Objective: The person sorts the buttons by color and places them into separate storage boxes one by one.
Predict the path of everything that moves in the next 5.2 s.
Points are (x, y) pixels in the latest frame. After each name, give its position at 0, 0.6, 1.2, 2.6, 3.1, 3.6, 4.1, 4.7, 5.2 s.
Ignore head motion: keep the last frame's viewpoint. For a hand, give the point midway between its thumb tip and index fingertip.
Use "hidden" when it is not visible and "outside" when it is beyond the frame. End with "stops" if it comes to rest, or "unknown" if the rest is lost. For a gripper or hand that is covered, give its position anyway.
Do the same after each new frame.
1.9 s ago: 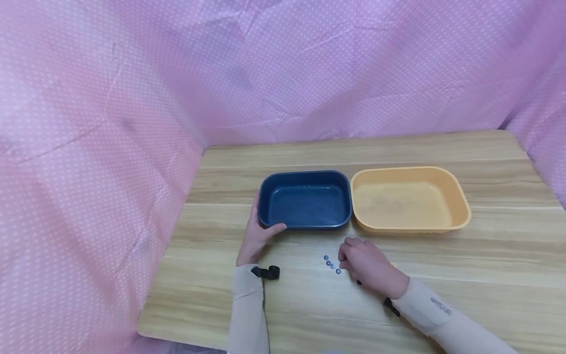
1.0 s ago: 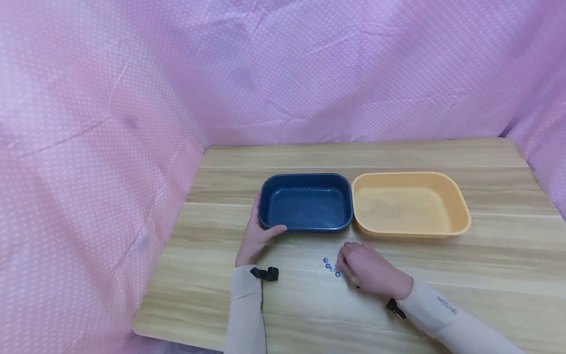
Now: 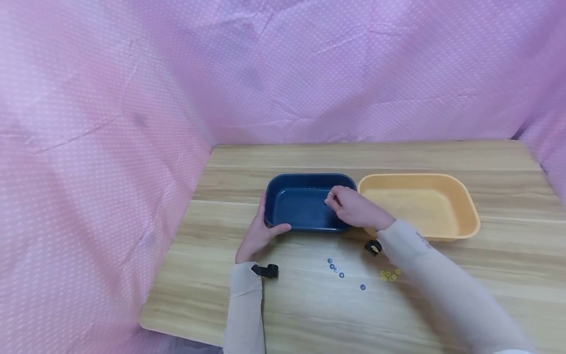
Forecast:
small blue button: (326, 203) (315, 206) stops
right hand: (326, 205) (319, 210) (318, 213) (331, 259) (329, 269) (331, 268) (333, 268) (339, 264) (339, 262)

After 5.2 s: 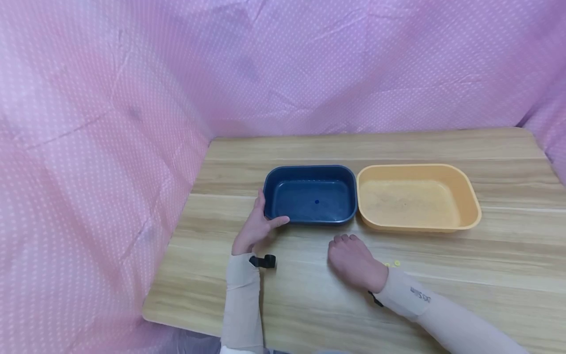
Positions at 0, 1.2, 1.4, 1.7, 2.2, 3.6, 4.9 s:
right hand: (337, 257) (336, 260) (336, 257) (337, 257) (335, 260) (340, 207) (334, 199)

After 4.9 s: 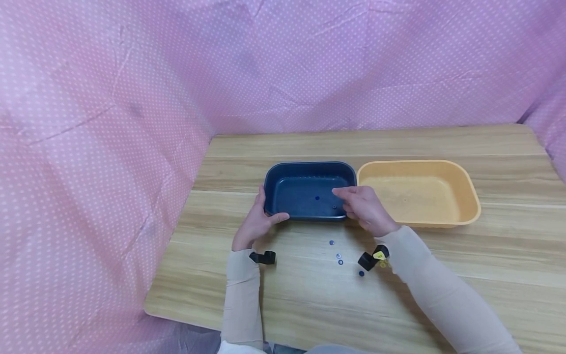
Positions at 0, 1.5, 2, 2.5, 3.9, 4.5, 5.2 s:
small blue button: (333, 191) (334, 207) stops
small blue button: (338, 256) (338, 256) (338, 256) hidden (337, 256) (336, 252) (338, 223)
right hand: (333, 195) (330, 228) (333, 248) (337, 253) (340, 260) (340, 254) (340, 226)

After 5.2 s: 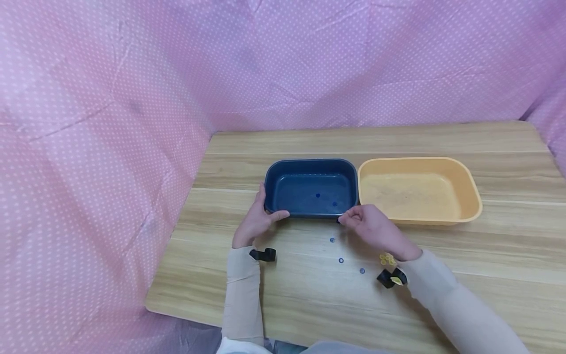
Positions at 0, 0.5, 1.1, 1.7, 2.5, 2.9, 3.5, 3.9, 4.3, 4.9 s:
small blue button: (339, 220) (338, 204) (338, 199) (339, 197) (339, 194) (342, 212) stops
right hand: (341, 223) (340, 205) (342, 201) (341, 199) (342, 196) (341, 196) (333, 243) (338, 269) (338, 271) (343, 269)

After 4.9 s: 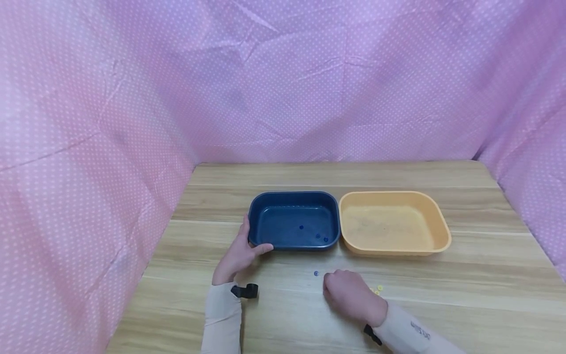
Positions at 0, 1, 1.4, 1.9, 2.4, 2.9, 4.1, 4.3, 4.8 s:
small blue button: hidden hidden hidden hidden hidden hidden (319, 247) (319, 237) (322, 224)
right hand: (328, 296) (331, 296) (331, 297) (331, 297) (329, 299) (330, 298) (320, 252) (319, 241) (324, 228)

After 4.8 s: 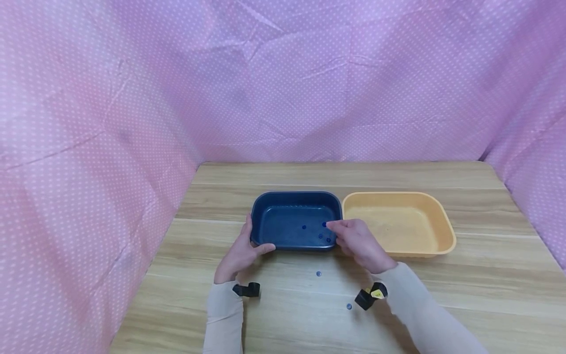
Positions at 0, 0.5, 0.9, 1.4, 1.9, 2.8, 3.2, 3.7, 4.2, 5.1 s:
small blue button: (325, 224) (323, 222) (323, 220) (323, 219) (318, 239) stops
right hand: (327, 229) (325, 227) (324, 226) (324, 224) (324, 221) (316, 243) (314, 270) (316, 273) (324, 281) (323, 279)

